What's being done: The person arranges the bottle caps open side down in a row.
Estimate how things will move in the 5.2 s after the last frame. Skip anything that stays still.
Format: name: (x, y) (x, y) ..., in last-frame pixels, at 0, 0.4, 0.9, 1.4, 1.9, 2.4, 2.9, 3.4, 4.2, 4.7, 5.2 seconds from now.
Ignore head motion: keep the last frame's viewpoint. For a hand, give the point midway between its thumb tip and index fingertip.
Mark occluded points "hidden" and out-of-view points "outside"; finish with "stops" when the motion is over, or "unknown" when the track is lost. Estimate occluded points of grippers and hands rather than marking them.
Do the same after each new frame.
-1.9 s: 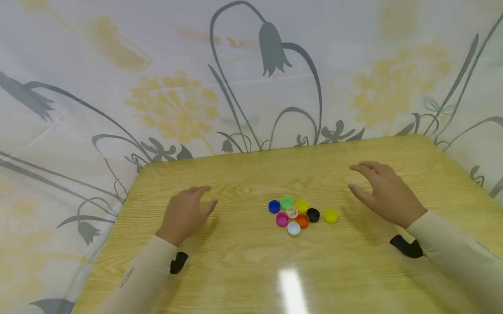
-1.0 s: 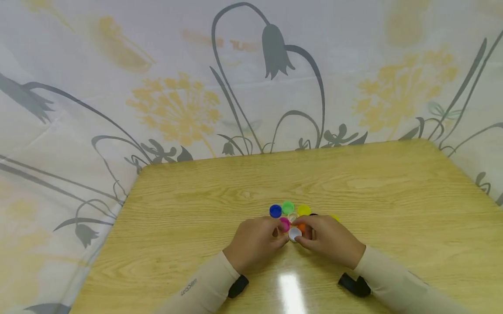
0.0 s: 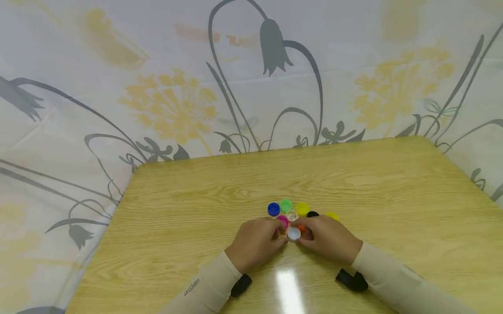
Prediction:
white bottle cap with blue logo: (294, 233) (292, 237) (292, 241) (283, 249) (276, 249) (276, 245) (277, 242) (275, 240) (275, 240) (273, 240) (264, 240)
left hand: (288, 236) (288, 238) (289, 243) (283, 251) (275, 250) (276, 246) (276, 241) (276, 240) (275, 242) (276, 242) (268, 243)
right hand: (294, 234) (293, 239) (293, 243) (285, 251) (278, 250) (277, 248) (277, 244) (278, 236) (278, 240) (278, 241) (268, 243)

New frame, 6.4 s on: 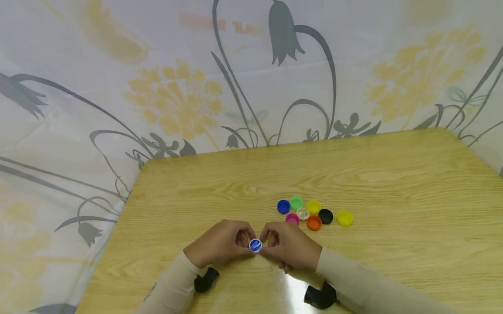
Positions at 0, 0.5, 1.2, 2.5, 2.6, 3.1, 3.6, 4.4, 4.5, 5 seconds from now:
white bottle cap with blue logo: (255, 246) (248, 245) stops
left hand: (257, 247) (250, 247) (247, 247) (288, 215) (290, 216) (292, 222) (290, 225) (295, 220) (294, 221) (288, 225)
right hand: (261, 248) (254, 247) (252, 247) (295, 221) (296, 221) (296, 222) (295, 225) (297, 222) (296, 222) (289, 226)

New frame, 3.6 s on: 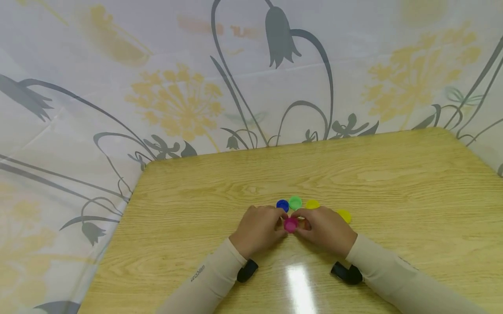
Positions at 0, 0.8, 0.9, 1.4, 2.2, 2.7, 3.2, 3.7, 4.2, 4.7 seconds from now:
pink bottle cap: (291, 225) (292, 219) (291, 220) (286, 224) (282, 226) (281, 227) (282, 228) (278, 227) (268, 230) (261, 237)
left hand: (289, 224) (294, 219) (293, 220) (286, 224) (283, 225) (281, 230) (279, 230) (278, 229) (268, 232) (261, 240)
right hand: (294, 225) (295, 221) (294, 221) (287, 225) (284, 226) (284, 225) (284, 227) (279, 230) (270, 233) (262, 239)

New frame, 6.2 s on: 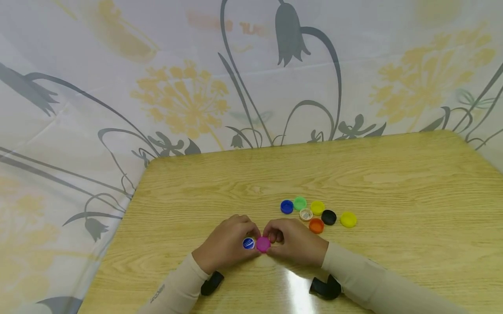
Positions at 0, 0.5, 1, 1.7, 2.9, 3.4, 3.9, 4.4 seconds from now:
blue bottle cap: (287, 207) (287, 207) (287, 207) (287, 207) (284, 202) (278, 205) (275, 208) (277, 217)
left hand: (261, 245) (262, 245) (265, 223) (284, 206) (285, 203) (280, 205) (278, 208) (279, 219)
right hand: (265, 245) (266, 245) (283, 215) (292, 205) (287, 203) (281, 206) (278, 208) (281, 215)

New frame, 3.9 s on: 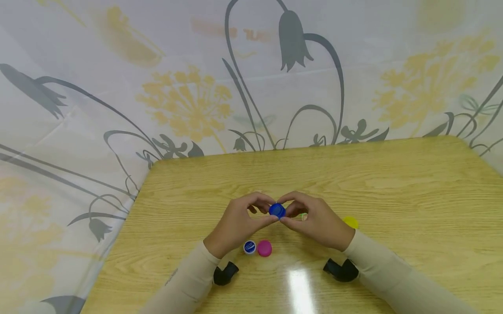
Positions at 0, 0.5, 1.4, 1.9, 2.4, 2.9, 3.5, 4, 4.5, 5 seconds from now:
blue bottle cap: (277, 211) (279, 220) (280, 226) (280, 234) (280, 243) (280, 245) stops
left hand: (279, 211) (281, 222) (279, 228) (280, 237) (279, 245) (278, 247) (279, 249) (279, 248) (285, 218) (296, 205)
right hand: (280, 211) (283, 218) (282, 227) (281, 236) (281, 245) (281, 247) (282, 249) (283, 247) (301, 211) (310, 202)

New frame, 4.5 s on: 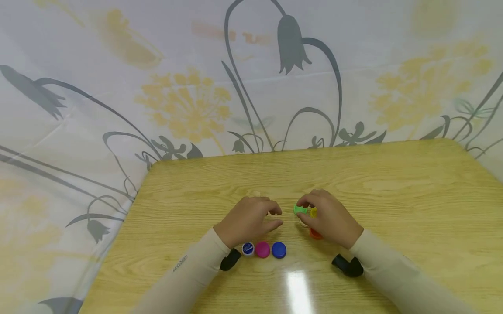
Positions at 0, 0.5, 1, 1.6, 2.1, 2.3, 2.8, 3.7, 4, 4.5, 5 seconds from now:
light green bottle cap: (300, 208) (300, 208) (299, 208) (299, 208) (297, 202) (296, 200) (294, 196) (293, 196) (295, 196) (294, 199) (296, 215)
left hand: (283, 219) (295, 206) (298, 206) (298, 206) (297, 204) (296, 201) (294, 196) (291, 199) (292, 199) (293, 199) (296, 216)
right hand: (299, 212) (308, 203) (306, 206) (304, 207) (301, 204) (299, 202) (298, 198) (295, 198) (296, 198) (296, 201) (297, 216)

